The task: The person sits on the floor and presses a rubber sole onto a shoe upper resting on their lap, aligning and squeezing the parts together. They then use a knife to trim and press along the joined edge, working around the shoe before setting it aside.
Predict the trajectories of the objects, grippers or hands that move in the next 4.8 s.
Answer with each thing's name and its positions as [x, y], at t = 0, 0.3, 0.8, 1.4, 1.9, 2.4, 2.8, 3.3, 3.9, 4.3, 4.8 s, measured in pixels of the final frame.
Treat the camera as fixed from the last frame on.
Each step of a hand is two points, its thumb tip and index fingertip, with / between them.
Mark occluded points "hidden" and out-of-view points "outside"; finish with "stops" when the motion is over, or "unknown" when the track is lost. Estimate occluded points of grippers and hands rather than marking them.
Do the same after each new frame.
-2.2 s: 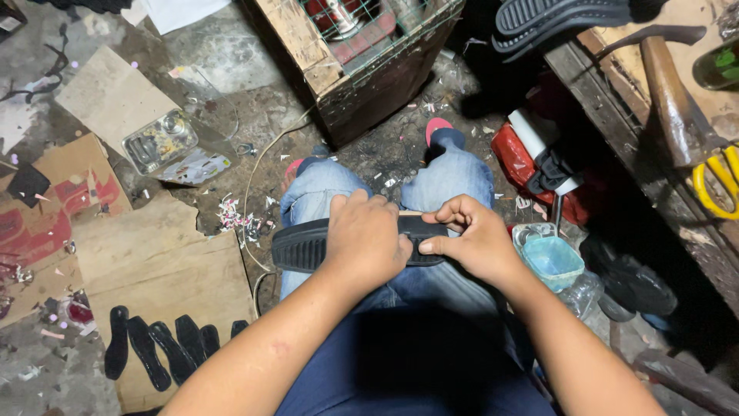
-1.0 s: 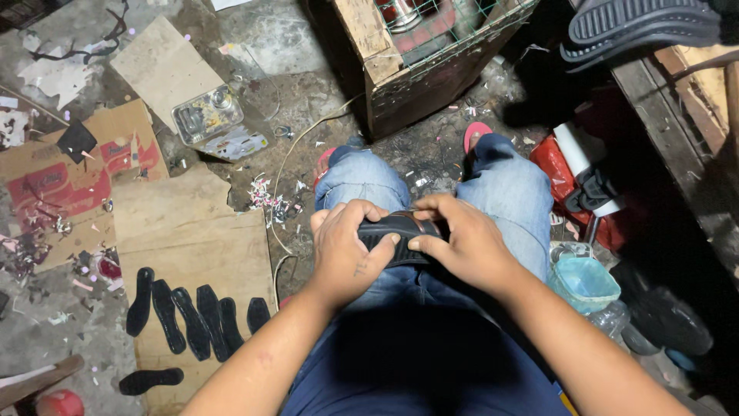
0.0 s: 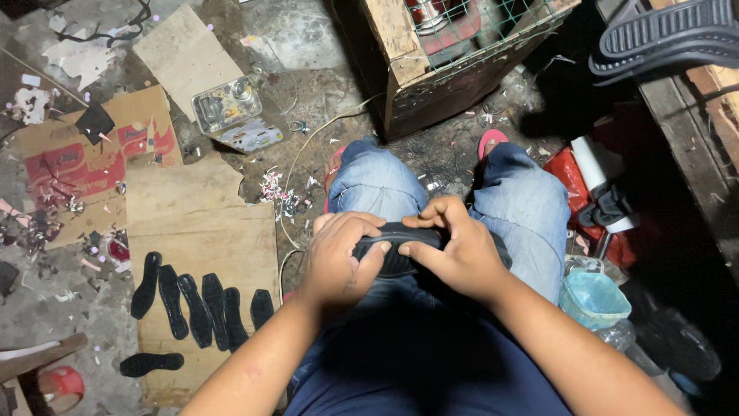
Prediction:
black shoe with ribbed rubber sole: [406, 245] [401, 245] [406, 248] [436, 259] [461, 250] [511, 251] [505, 263] [490, 272] [462, 249] [486, 239] [465, 254]
left hand: [384, 247]/[375, 236] [382, 250]/[367, 224] [395, 266]/[382, 230] [426, 271]/[418, 238] [466, 278]/[457, 226] [516, 279]/[522, 219] [509, 295]/[526, 239] [489, 302]/[502, 251] [449, 276]/[448, 224] [506, 281]/[496, 205] [466, 296]/[484, 236]
right hand: [406, 250]/[430, 217] [395, 258]/[396, 224] [430, 257]/[433, 233] [442, 266]/[476, 243] [479, 268]/[487, 236] [517, 266]/[544, 249] [515, 283]/[549, 268] [486, 291]/[533, 277] [460, 273]/[473, 228] [509, 257]/[519, 210] [490, 277]/[511, 245]

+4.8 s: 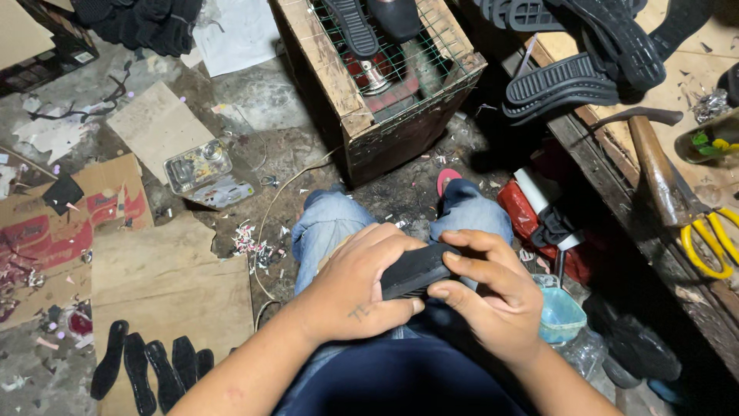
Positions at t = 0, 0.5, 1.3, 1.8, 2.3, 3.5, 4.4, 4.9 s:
black shoe with ribbed rubber sole: [410, 273] [408, 290] [409, 281] [409, 286] [423, 284] [395, 277] [399, 273] [391, 274]
left hand: [414, 311]/[423, 255] [417, 326]/[428, 277] [429, 313]/[427, 264] [432, 316]/[429, 268] [444, 311]/[440, 261] [352, 305]/[344, 259] stops
right hand: [435, 292]/[446, 260] [452, 307]/[470, 288] [454, 300]/[456, 271] [455, 298]/[461, 285] [453, 300]/[453, 272] [435, 283]/[441, 271] [444, 274]/[443, 253] [411, 285]/[418, 272]

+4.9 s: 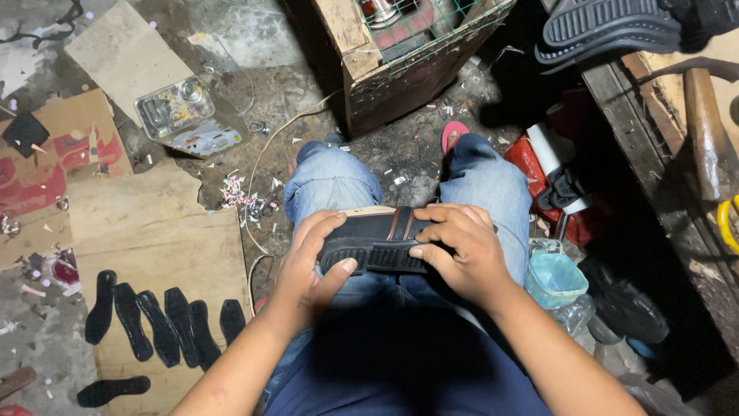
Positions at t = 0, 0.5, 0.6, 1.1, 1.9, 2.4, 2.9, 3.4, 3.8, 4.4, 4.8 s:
black shoe with ribbed rubber sole: [395, 240] [392, 237] [390, 238] [386, 238] [372, 241] [374, 236] [386, 223] [391, 191] [402, 221] [416, 196] [415, 195]
wooden-handled cobbler's hammer: [706, 120] [706, 120] [706, 120] [706, 120] [706, 120] [706, 120] [706, 120] [706, 120] [706, 120] [702, 107] [591, 168]
left hand: [350, 266]/[340, 219] [366, 259]/[340, 212] [366, 259]/[340, 213] [368, 263]/[350, 219] [360, 271]/[348, 217] [361, 259]/[345, 220] [365, 229]/[355, 194] [351, 153]/[362, 162] [371, 221]/[362, 192] [368, 191]/[360, 163] [362, 186]/[356, 165]
right hand: [416, 253]/[424, 239] [407, 258]/[408, 234] [400, 260]/[403, 236] [397, 252]/[408, 233] [376, 266]/[377, 250] [380, 259]/[376, 217] [386, 229]/[387, 192] [396, 219]/[393, 170] [386, 266]/[384, 218] [672, 136]/[725, 104] [565, 199]/[589, 194]

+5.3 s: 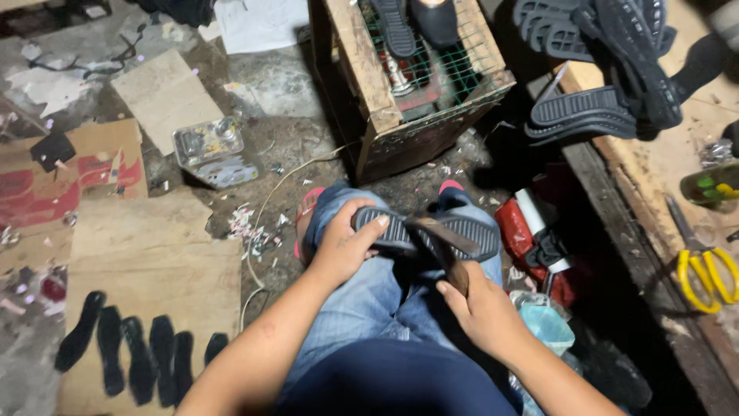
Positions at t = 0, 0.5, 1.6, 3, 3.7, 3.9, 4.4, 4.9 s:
black shoe with ribbed rubber sole: [421, 236] [424, 233] [431, 230] [427, 234] [434, 238] stops
wooden-handled cobbler's hammer: [448, 257] [454, 259] [487, 284] [475, 269] [681, 373] [497, 296] [526, 304] [584, 305]
left hand: [383, 221]/[379, 208] [386, 215]/[381, 206] [385, 212]/[382, 204] [385, 248]/[386, 207] [414, 242]/[426, 220] [414, 251]/[426, 221] [408, 265]/[424, 223] [411, 265]/[427, 220]
right hand: [447, 286]/[461, 261] [468, 304]/[480, 289] [487, 312]/[497, 313] [425, 284]/[443, 260] [596, 373]/[577, 351] [483, 324]/[501, 317] [503, 332]/[521, 333] [548, 338]/[550, 336]

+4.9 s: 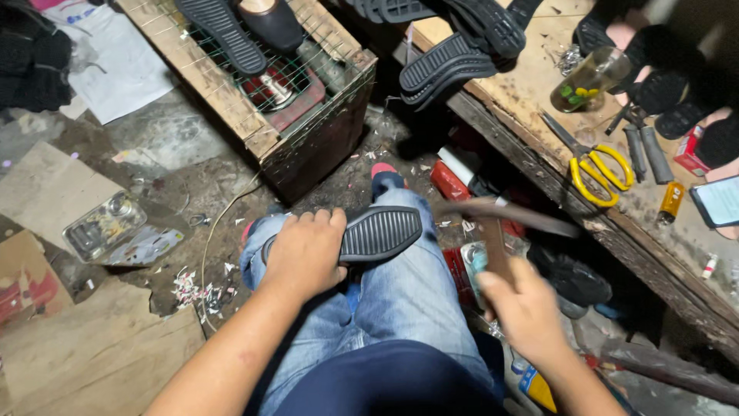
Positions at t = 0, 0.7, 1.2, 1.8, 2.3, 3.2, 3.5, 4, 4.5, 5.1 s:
black shoe with ribbed rubber sole: [352, 237] [355, 234] [351, 235] [350, 234] [343, 236] [346, 234] [339, 240] [323, 233] [284, 304] [275, 303]
wooden-handled cobbler's hammer: [495, 243] [456, 226] [480, 256] [517, 222] [502, 227] [476, 261] [422, 214] [480, 231] [397, 252] [379, 255]
left hand: [338, 268]/[336, 220] [340, 266]/[335, 217] [341, 265]/[334, 225] [339, 267]/[332, 226] [295, 239]/[275, 213] [285, 231]/[296, 222] [307, 278]/[292, 228] [287, 255]/[282, 223] [247, 236]/[268, 238] [231, 246]/[264, 234]
right hand: [488, 281]/[492, 278] [449, 268]/[459, 270] [427, 274]/[425, 265] [484, 263]/[484, 265] [485, 291]/[484, 274] [381, 298]/[382, 268] [402, 290]/[405, 284] [432, 287]/[429, 273] [356, 276]/[363, 278] [335, 268]/[343, 274]

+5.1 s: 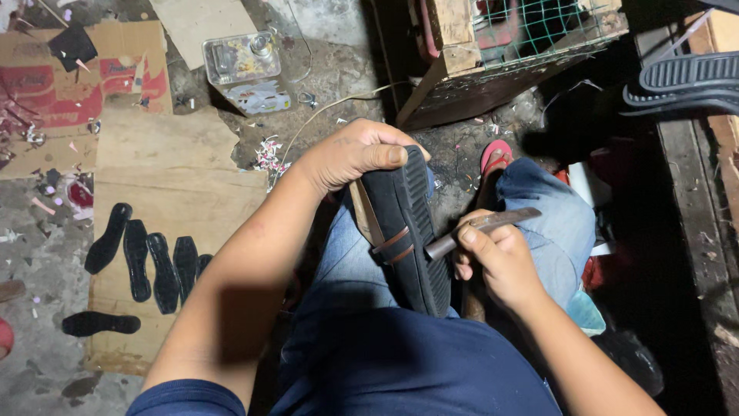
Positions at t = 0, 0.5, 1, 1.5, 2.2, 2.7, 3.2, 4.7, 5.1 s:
black shoe with ribbed rubber sole: [402, 231] [402, 226] [446, 224] [473, 246] [497, 251] [485, 249] [484, 252] [456, 239] [455, 236]
wooden-handled cobbler's hammer: [476, 233] [472, 243] [536, 291] stops
left hand: [403, 156]/[420, 159] [386, 215]/[387, 165] [425, 173]/[445, 173] [473, 194]/[484, 207] [470, 273]/[475, 230] [454, 260]/[451, 222] [447, 262]/[438, 228] [439, 241]/[437, 216] [439, 242]/[437, 214]
right hand: [467, 231]/[464, 238] [475, 229]/[461, 238] [487, 285]/[504, 280] [514, 324]/[549, 287] [480, 284]/[515, 247] [474, 268]/[493, 249] [466, 262]/[488, 252] [463, 254]/[475, 244] [459, 246]/[472, 238]

